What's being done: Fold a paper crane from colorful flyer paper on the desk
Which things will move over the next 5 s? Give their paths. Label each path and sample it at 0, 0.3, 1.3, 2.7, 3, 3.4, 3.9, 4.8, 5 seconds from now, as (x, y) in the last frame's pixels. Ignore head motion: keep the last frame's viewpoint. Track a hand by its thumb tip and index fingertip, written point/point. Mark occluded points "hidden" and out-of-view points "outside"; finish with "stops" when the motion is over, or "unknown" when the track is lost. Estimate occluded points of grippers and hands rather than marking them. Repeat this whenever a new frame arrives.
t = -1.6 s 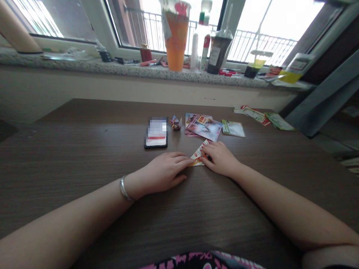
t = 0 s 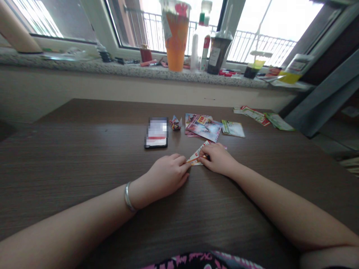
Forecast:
left hand: (188, 173)/(190, 167) (188, 173)/(189, 168) (180, 174)/(181, 175) (180, 172)/(181, 173) (176, 171)/(181, 174) (183, 173)/(194, 171) (184, 177)/(192, 172) stops
right hand: (199, 158)/(202, 159) (199, 158)/(202, 159) (199, 159)/(202, 159) (197, 160)/(201, 161) (198, 161)/(202, 162) (195, 162)/(198, 160) (198, 156)/(198, 155) (196, 167)/(194, 167) (197, 168)/(195, 168)

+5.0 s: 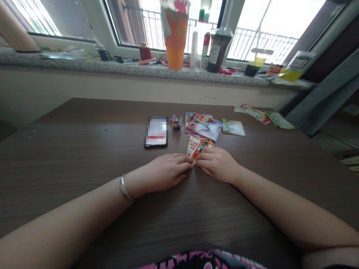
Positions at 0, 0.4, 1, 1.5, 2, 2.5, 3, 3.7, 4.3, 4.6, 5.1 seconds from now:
colorful printed flyer sheet: (198, 147) (198, 147) (197, 149) (197, 150) (198, 150) (198, 152) (197, 154) (193, 163) (192, 163) (193, 164) (193, 166)
left hand: (186, 175)/(194, 169) (185, 175)/(193, 171) (183, 175)/(193, 172) (183, 176)/(192, 175) (183, 176)/(187, 178) (183, 175)/(187, 179) (185, 178)/(189, 183) (190, 188)/(192, 154) (189, 180)/(193, 155) (189, 179)/(191, 155) (188, 176)/(190, 148)
right hand: (198, 166)/(195, 167) (198, 169)/(193, 168) (204, 163)/(197, 163) (211, 156)/(204, 158) (217, 151)/(211, 154) (219, 149)/(215, 154) (211, 150)/(211, 149) (202, 158)/(196, 151) (210, 144)/(207, 155) (203, 162)/(205, 161) (202, 173)/(191, 162)

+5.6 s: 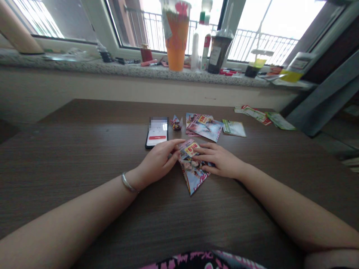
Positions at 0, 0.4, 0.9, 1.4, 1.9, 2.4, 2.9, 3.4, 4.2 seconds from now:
colorful printed flyer sheet: (193, 164) (192, 160) (193, 160) (193, 157) (193, 151) stops
left hand: (179, 152)/(185, 141) (184, 166)/(190, 163) (183, 165)/(181, 163) (177, 164)/(177, 162) (176, 161)/(172, 160) (178, 155)/(173, 151) (182, 162)/(194, 159) (188, 182)/(196, 161) (183, 163)/(185, 143)
right hand: (202, 169)/(192, 160) (202, 164)/(194, 158) (206, 174)/(196, 159) (210, 160)/(207, 161) (211, 157)/(210, 160) (208, 153)/(206, 147) (203, 155)/(206, 146) (204, 155)/(205, 148) (206, 153)/(205, 146)

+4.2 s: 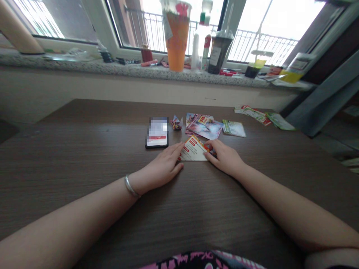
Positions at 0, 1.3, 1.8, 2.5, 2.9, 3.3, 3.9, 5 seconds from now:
left hand: (183, 163)/(186, 144) (182, 166)/(187, 169) (184, 169)/(187, 169) (190, 178)/(188, 171) (189, 168)/(186, 170) (184, 162)/(179, 167) (182, 161)/(176, 164) (180, 158)/(177, 161)
right hand: (206, 153)/(205, 146) (203, 168)/(202, 168) (203, 169)/(201, 170) (202, 167)/(201, 168) (201, 168)/(200, 168) (202, 164)/(198, 161) (201, 165)/(197, 165) (201, 165)/(196, 164)

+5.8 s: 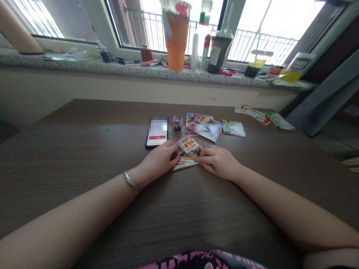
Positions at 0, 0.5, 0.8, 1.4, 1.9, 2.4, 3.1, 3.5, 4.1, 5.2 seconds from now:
colorful printed flyer sheet: (188, 152) (190, 148) (189, 147) (189, 147) (189, 146) (190, 146) (190, 145) (189, 145) (190, 146) (191, 147)
left hand: (179, 156)/(176, 158) (184, 161)/(186, 161) (184, 163)/(190, 159) (183, 163)/(188, 159) (186, 165)/(189, 159) (188, 169)/(194, 160) (188, 169)/(195, 162) stops
right hand: (200, 164)/(194, 161) (201, 160)/(195, 157) (201, 159)/(196, 156) (201, 158)/(200, 157) (201, 159)/(201, 157) (202, 159)/(205, 160) (202, 162)/(195, 159) (201, 163)/(194, 159) (208, 158)/(200, 159) (221, 152)/(220, 157)

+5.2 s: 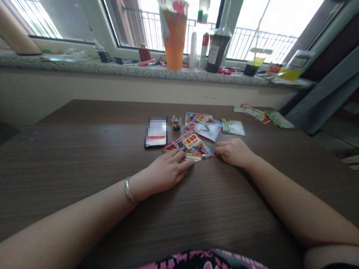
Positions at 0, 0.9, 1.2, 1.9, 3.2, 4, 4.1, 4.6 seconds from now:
colorful printed flyer sheet: (190, 147) (189, 146) (190, 146) (190, 147) (190, 147) (191, 146) (192, 147) (198, 161)
left hand: (188, 171)/(194, 164) (187, 170)/(193, 163) (186, 170)/(190, 166) (175, 167)/(186, 166) (180, 168)/(187, 163) (185, 173)/(190, 163) (185, 172)/(188, 164) (187, 176)/(192, 166)
right hand: (220, 152)/(220, 157) (205, 161)/(198, 162) (205, 161)/(198, 163) (206, 161)/(199, 163) (207, 161)/(199, 162) (210, 155)/(201, 155) stops

